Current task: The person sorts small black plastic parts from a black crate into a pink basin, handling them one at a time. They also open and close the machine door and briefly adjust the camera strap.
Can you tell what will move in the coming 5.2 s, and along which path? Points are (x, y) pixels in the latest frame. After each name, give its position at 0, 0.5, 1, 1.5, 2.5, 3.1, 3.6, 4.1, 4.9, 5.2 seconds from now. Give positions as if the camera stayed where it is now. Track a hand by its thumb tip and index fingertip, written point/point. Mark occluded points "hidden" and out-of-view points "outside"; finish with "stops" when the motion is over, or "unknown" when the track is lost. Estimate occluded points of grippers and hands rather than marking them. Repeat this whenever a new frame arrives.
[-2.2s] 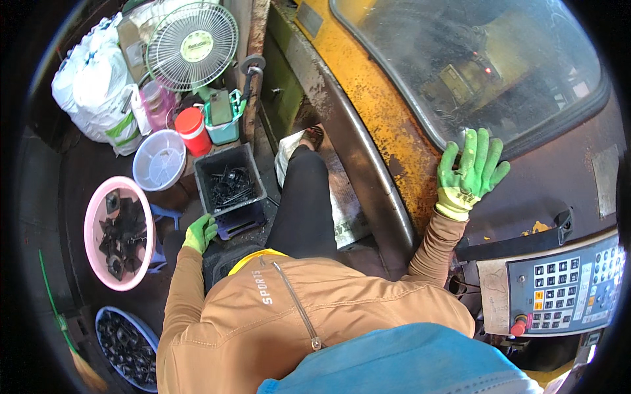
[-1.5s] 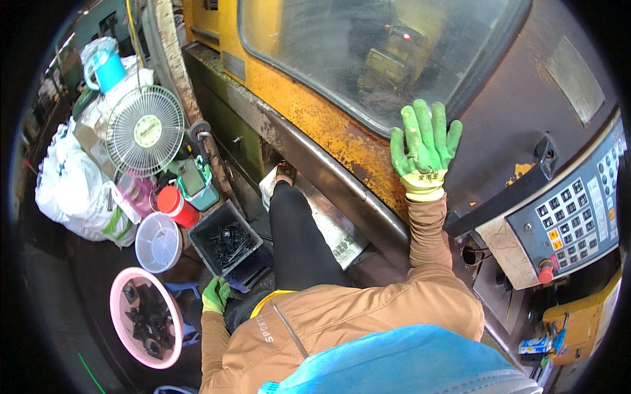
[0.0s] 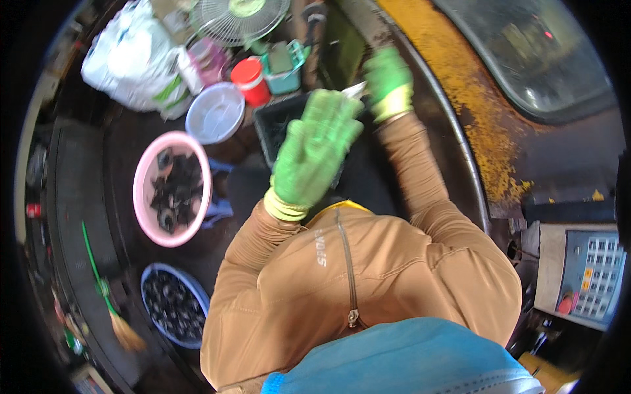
green work glove: (314, 153) (310, 160) (312, 140) (362, 98) (342, 114) stops
bunch of black plastic horn parts: hidden hidden hidden hidden hidden hidden (168, 193) (285, 121) (298, 120) (298, 120)
left hand: (290, 128)/(329, 94) (325, 131)/(333, 112) (285, 144)/(296, 123) (186, 193)/(186, 190) (194, 180)/(189, 176) (159, 177)/(153, 179) (161, 179)/(157, 183) (275, 117)/(271, 113) (185, 175)/(181, 176) (182, 176)/(180, 177)
right hand: (367, 72)/(366, 68) (320, 97)/(318, 105) (302, 77)/(304, 75) (370, 61)/(373, 75) (357, 76)/(356, 86) (354, 82)/(350, 86) (355, 82)/(352, 87) stops

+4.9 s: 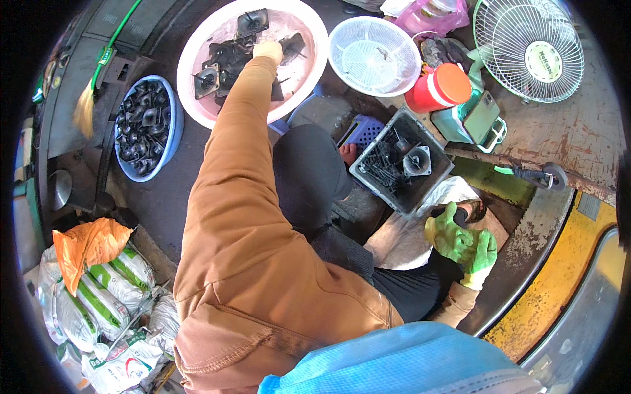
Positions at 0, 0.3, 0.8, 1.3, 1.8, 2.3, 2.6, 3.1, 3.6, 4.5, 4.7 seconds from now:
bunch of black plastic horn parts: hidden hidden hidden (296, 50) (286, 46) (263, 22) (276, 51) (408, 156) (414, 167) stops
bunch of black plastic horn parts: hidden hidden hidden hidden hidden hidden hidden (282, 70) (282, 70) (290, 56) (285, 60)
left hand: (279, 55)/(275, 49) (275, 53)/(272, 50) (273, 59)/(276, 56) (291, 64)/(289, 49) (283, 51)/(282, 51) (261, 24)/(260, 24) (282, 21)/(280, 24) (426, 136)/(414, 131) (268, 67)/(281, 56) (284, 64)/(281, 50) (276, 69)/(266, 54)
right hand: (485, 234)/(476, 235) (483, 233)/(476, 236) (484, 238)/(476, 237) (481, 235)/(473, 237) (479, 231)/(470, 233) (478, 224)/(469, 227) (465, 235)/(471, 223) (466, 228)/(463, 228) stops

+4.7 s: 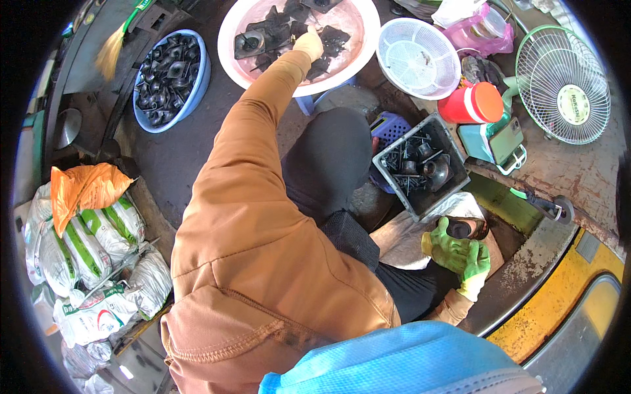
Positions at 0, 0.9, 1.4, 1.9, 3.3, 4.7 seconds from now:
bunch of black plastic horn parts: (331, 40) (342, 20) (435, 148) stops
bunch of black plastic horn parts: hidden hidden hidden (304, 33) (294, 18) (298, 19)
left hand: (319, 47)/(313, 31) (346, 16)/(345, 12) (434, 141)/(428, 131) (312, 41)/(299, 23) (289, 17)/(282, 13) (302, 26)/(283, 9)

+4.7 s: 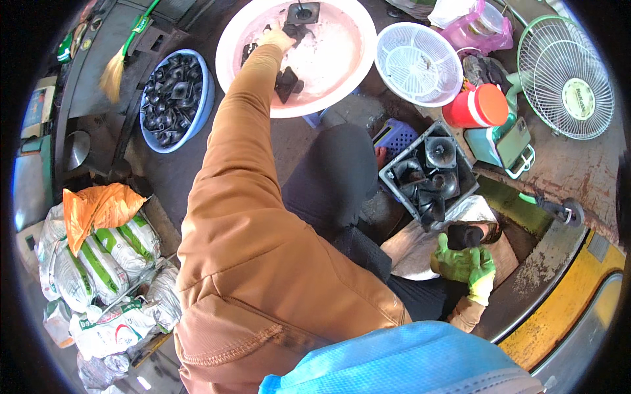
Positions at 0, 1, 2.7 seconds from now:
bunch of black plastic horn parts: (294, 33) (320, 54) (433, 186)
left hand: (299, 40)/(278, 24) (321, 52)/(313, 53) (459, 169)/(452, 153)

